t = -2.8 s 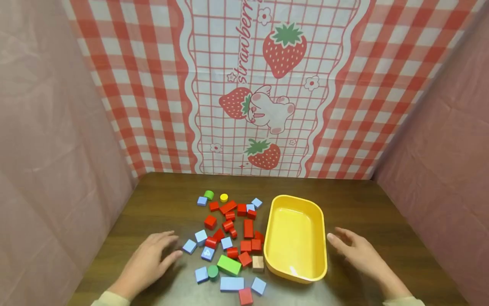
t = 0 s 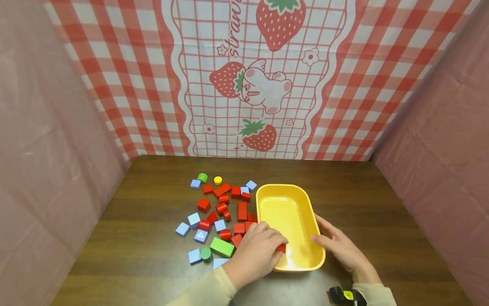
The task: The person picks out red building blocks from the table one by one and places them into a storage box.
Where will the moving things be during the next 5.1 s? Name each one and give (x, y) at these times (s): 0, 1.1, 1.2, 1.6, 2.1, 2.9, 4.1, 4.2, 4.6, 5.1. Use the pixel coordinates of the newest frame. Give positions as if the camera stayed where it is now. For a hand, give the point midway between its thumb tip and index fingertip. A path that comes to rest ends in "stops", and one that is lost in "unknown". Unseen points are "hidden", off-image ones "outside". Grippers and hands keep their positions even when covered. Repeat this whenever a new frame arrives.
red cube block: (237, 241) hidden hidden (240, 242) (250, 231) (277, 248) (273, 254) stops
red cube block: (239, 229) (239, 229) (239, 229) (239, 229) (239, 229) (239, 229) (239, 229) (239, 229) (241, 229) (245, 215)
left hand: (289, 247) (270, 237) (255, 236) (247, 244) (257, 233) (284, 248) (246, 230) (246, 230) (246, 230) (251, 218)

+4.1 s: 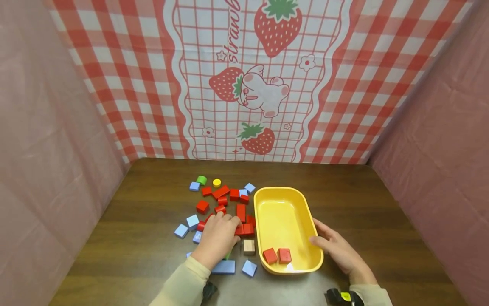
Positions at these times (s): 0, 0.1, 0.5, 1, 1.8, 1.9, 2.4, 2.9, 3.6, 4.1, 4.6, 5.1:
red cube block: (239, 229) (239, 229) (239, 230) (243, 216) (274, 240) (277, 243) stops
red cube block: (248, 229) (248, 229) (248, 229) (248, 229) (249, 227) (249, 227) (250, 226) (246, 221) (272, 231) (267, 235) stops
red cylinder block: (222, 236) (222, 236) (222, 236) (222, 236) (222, 236) (222, 236) (222, 236) (222, 236) (222, 236) (224, 235) (226, 234) (243, 217)
left hand: (244, 232) (244, 231) (244, 232) (249, 219) (284, 242) (278, 234) (257, 227) (251, 222) (277, 232) (248, 222) (234, 234) (252, 217)

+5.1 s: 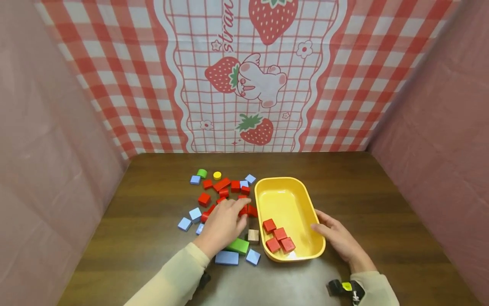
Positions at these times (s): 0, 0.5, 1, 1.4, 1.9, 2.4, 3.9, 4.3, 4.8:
red cylinder block: (244, 209) (271, 210) (265, 210) stops
red cylinder block: (206, 217) (206, 217) (206, 217) (210, 215) (221, 204) (284, 217) (278, 222) stops
red house-shaped block: (254, 212) (254, 212) (254, 212) (254, 212) (254, 212) hidden (252, 212) (247, 202) (290, 214)
left hand: (253, 209) (274, 209) (260, 203) (218, 219) (229, 204) (289, 216) (256, 211) (252, 203) (293, 214)

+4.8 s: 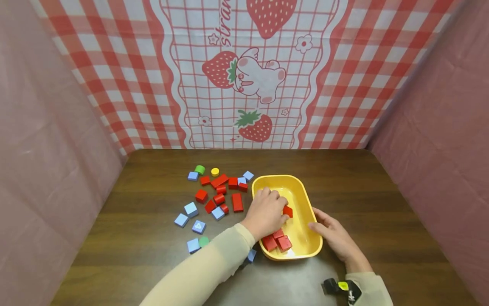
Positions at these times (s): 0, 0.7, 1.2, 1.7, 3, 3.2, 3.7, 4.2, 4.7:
red house-shaped block: (287, 212) (288, 227) stops
long red rectangular block: (237, 202) (237, 202) (243, 197) (249, 192) (281, 211) (276, 210) stops
short red cylinder block: (225, 209) (225, 209) (225, 209) (225, 209) (225, 209) (225, 209) (225, 208) (278, 225) (307, 245)
left hand: (290, 211) (249, 196) (249, 202) (259, 189) (285, 210) (272, 201) (234, 210) (283, 225) (313, 247)

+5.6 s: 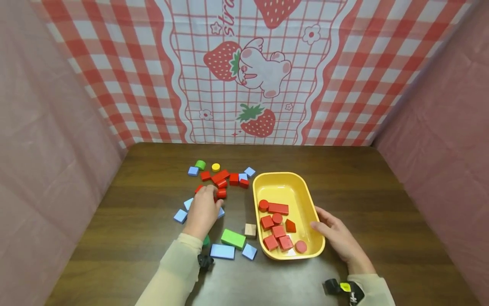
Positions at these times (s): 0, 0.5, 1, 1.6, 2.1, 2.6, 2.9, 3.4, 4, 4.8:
red house-shaped block: (217, 197) (219, 195) (254, 214) (297, 238) stops
red cylinder block: (222, 194) (222, 194) (222, 194) (222, 194) (223, 194) (224, 194) (227, 200) (267, 192) (265, 195) (262, 199)
red cube block: (199, 190) (199, 190) (199, 190) (199, 190) (199, 190) (199, 190) (199, 190) (199, 190) (199, 190) (208, 193)
left hand: (226, 195) (231, 195) (304, 234) (301, 236) (250, 184) (232, 195) (235, 200) (271, 194) (270, 196) (216, 191)

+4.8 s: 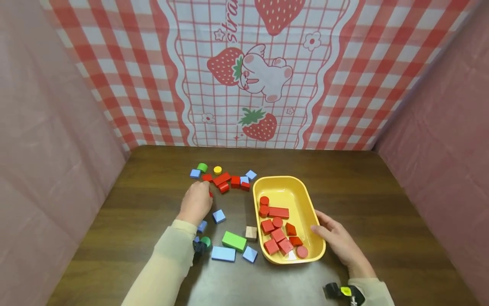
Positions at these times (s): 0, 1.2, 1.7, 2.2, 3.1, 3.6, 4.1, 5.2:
red cube block: (210, 195) (275, 203) (273, 204) (273, 204) (273, 204) (273, 204) (273, 204) hidden
red cylinder block: (224, 188) (224, 188) hidden hidden (303, 231) stops
small red block: (245, 186) (245, 186) (245, 186) (245, 186) (245, 186) hidden hidden (289, 217)
left hand: (217, 193) (281, 199) (236, 188) (242, 190) (307, 234) (267, 179) (251, 185) (296, 217)

